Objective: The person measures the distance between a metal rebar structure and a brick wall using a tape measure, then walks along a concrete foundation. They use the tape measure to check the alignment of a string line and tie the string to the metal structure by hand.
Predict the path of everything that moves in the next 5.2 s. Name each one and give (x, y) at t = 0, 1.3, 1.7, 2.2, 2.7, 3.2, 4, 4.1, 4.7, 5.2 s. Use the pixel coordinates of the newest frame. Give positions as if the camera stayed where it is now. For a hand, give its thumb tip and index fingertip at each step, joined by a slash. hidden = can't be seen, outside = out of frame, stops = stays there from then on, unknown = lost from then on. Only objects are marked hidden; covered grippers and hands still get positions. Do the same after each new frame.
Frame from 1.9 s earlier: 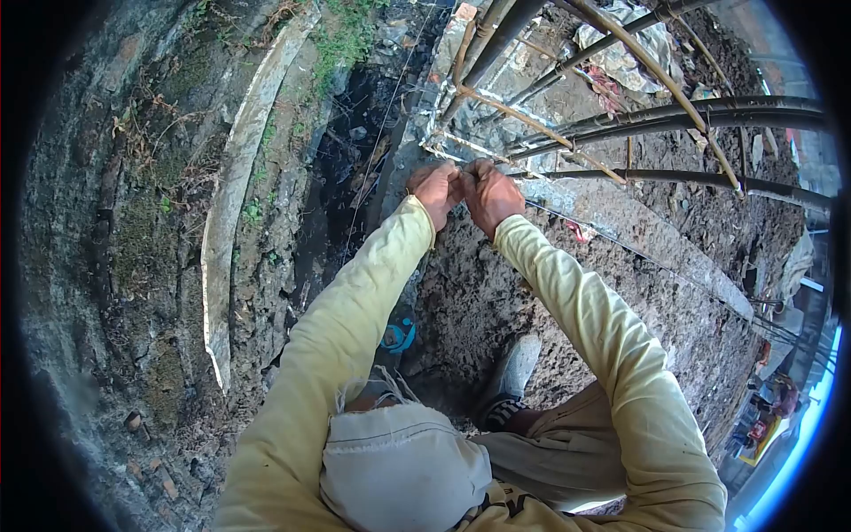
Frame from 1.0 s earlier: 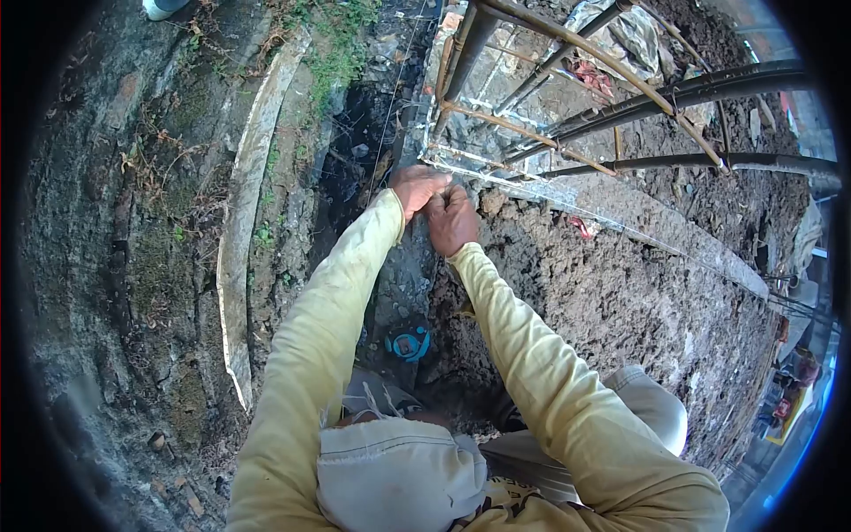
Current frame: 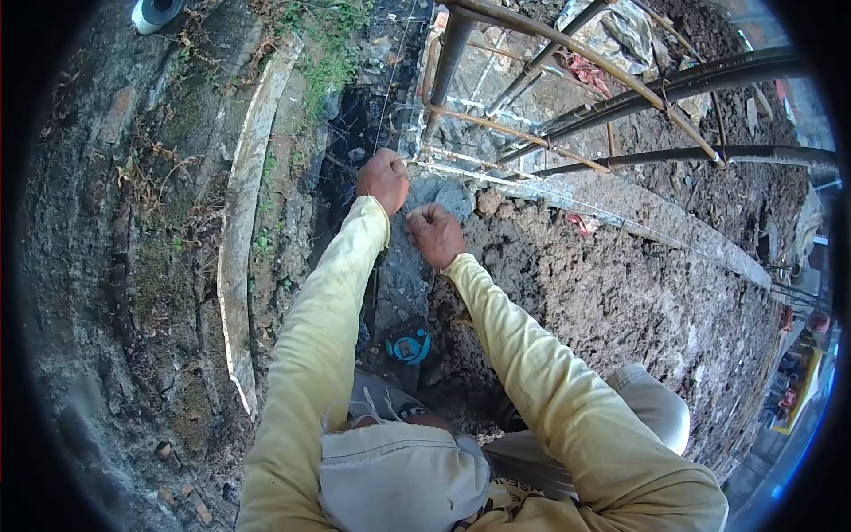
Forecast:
thin white string line: (407, 186) (406, 195) (408, 191) (410, 197) (420, 208) (440, 199) (431, 186) stops
left hand: (397, 161)/(394, 161) (399, 161)/(396, 161) (397, 159)/(392, 157) (406, 171)/(402, 170) (419, 187)/(414, 187) (438, 204)/(437, 206) (434, 168)/(435, 172) (430, 169)/(427, 173) (427, 169)/(419, 170) (426, 166)/(420, 171)
right hand: (411, 216)/(411, 220) (407, 240)/(415, 238) (412, 234)/(418, 235) (413, 232)/(417, 233) (420, 227)/(424, 231) (442, 187)/(443, 194) (426, 207)/(422, 206) (422, 206)/(417, 202) (410, 210)/(399, 200) (424, 213)/(418, 211)

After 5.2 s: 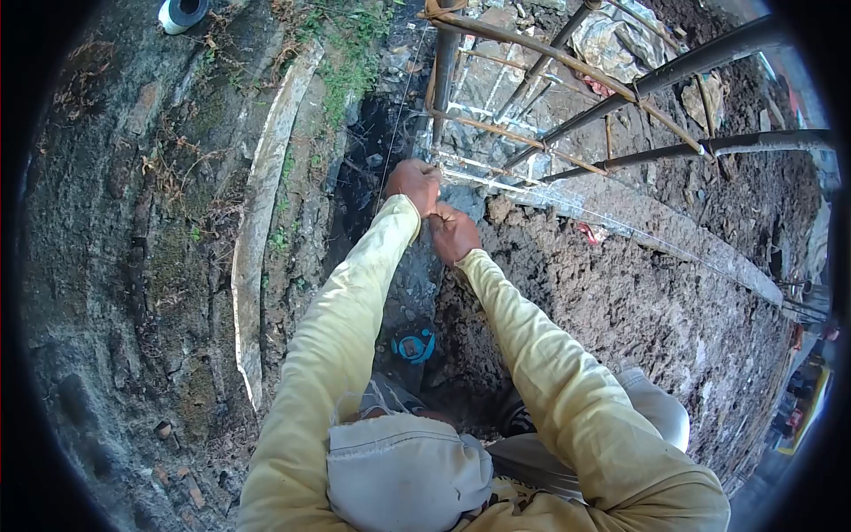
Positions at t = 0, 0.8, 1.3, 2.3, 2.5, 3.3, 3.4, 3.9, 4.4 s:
thin white string line: (440, 189) (439, 184) (443, 181) stops
right hand: (433, 216)/(427, 213) (444, 188)/(443, 188) (439, 184)/(448, 180) (437, 188)/(449, 176) (435, 187)/(448, 178) (450, 169)/(451, 177) (448, 168)/(449, 177) (444, 165)/(443, 169) (448, 168)/(443, 168)

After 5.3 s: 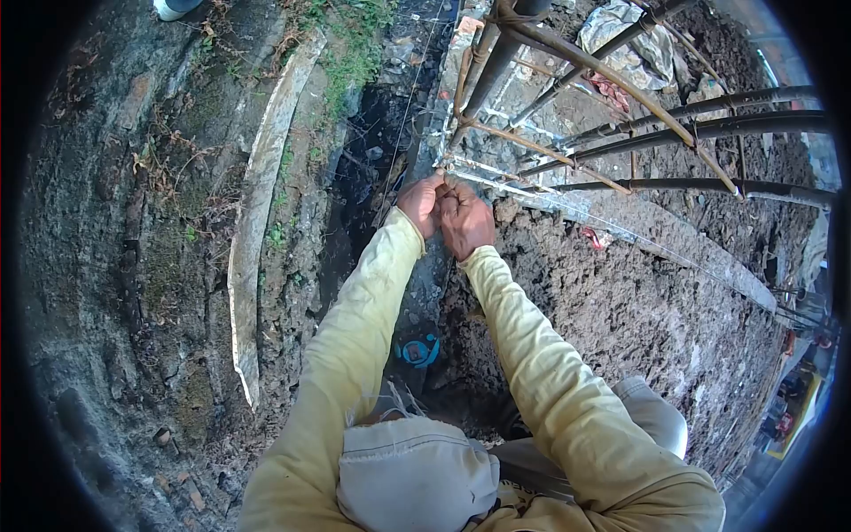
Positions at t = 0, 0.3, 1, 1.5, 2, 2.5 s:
thin white string line: (444, 181) (444, 179) (446, 185) (447, 185) (446, 198) (444, 205)
left hand: (438, 170)/(450, 176) (439, 172)/(447, 175) (444, 173)/(446, 177) (445, 174)/(432, 177) (443, 184)/(439, 187) (438, 196)/(431, 194)
right hand: (452, 195)/(447, 182) (447, 192)/(444, 182) (443, 201)/(439, 193) (437, 203)/(429, 195) (448, 218)/(442, 204) (453, 225)/(448, 212)

